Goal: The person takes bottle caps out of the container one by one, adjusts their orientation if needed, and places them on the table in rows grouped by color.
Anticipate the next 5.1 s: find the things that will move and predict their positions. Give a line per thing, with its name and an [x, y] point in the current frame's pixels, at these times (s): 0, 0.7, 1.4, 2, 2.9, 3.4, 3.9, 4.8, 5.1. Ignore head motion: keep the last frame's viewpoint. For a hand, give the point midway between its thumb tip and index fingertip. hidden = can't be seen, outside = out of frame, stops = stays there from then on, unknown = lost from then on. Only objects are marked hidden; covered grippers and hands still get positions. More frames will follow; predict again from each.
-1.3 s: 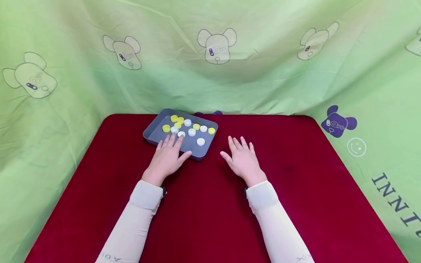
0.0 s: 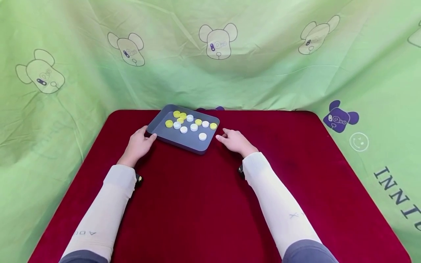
gray rectangular tray: [184, 129] [184, 129] [183, 130] [188, 133] [193, 136] [196, 138] [199, 139] [210, 142] [211, 142]
left hand: [153, 129] [152, 129] [153, 131] [158, 139] [164, 147] [166, 150] [170, 154] [179, 160] [181, 161]
right hand: [224, 133] [218, 135] [214, 142] [223, 143] [230, 145] [232, 144] [237, 144] [247, 143] [248, 142]

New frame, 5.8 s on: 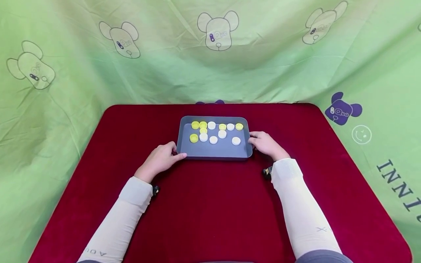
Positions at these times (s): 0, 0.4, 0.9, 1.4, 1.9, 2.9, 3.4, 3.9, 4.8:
left hand: [184, 156] [184, 155] [183, 156] [183, 156] [183, 157] [187, 139] [197, 136] [199, 137] [201, 141]
right hand: [253, 138] [253, 137] [253, 137] [252, 138] [252, 138] [251, 128] stops

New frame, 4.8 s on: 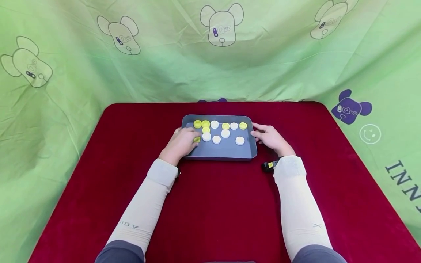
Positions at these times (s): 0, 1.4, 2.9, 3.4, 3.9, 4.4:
yellow bottle cap: [197, 139] [192, 137] [187, 162] [187, 167] [188, 171] [188, 173]
left hand: [204, 141] [199, 137] [190, 164] [186, 168] [188, 170] [189, 173]

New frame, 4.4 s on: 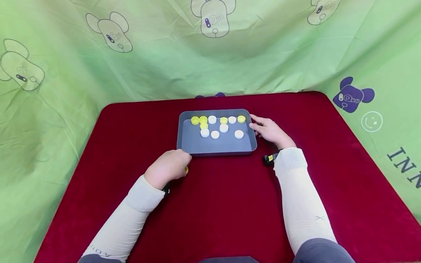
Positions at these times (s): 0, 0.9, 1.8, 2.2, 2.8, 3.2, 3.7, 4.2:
left hand: [187, 170] [187, 169] [195, 150] [199, 134] [197, 129] [197, 124] [197, 122] [199, 121]

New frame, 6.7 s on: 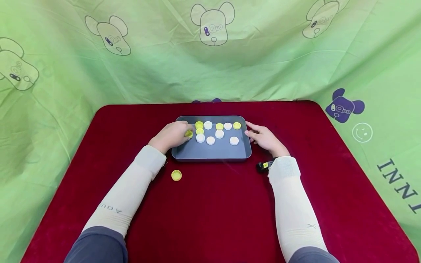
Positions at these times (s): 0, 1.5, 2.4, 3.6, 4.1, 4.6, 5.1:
yellow bottle cap: [189, 134] [187, 142] [187, 146] [185, 150] [185, 151] [186, 153] [184, 156]
left hand: [195, 134] [193, 143] [193, 147] [191, 150] [190, 151] [191, 154] [189, 157]

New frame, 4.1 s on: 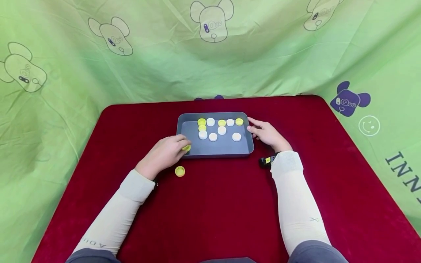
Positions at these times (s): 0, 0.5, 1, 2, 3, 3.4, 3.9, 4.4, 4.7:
yellow bottle cap: [187, 148] [188, 150] [186, 153] [189, 160] [191, 165] [193, 167] stops
left hand: [192, 148] [193, 150] [191, 154] [195, 161] [198, 166] [199, 169] stops

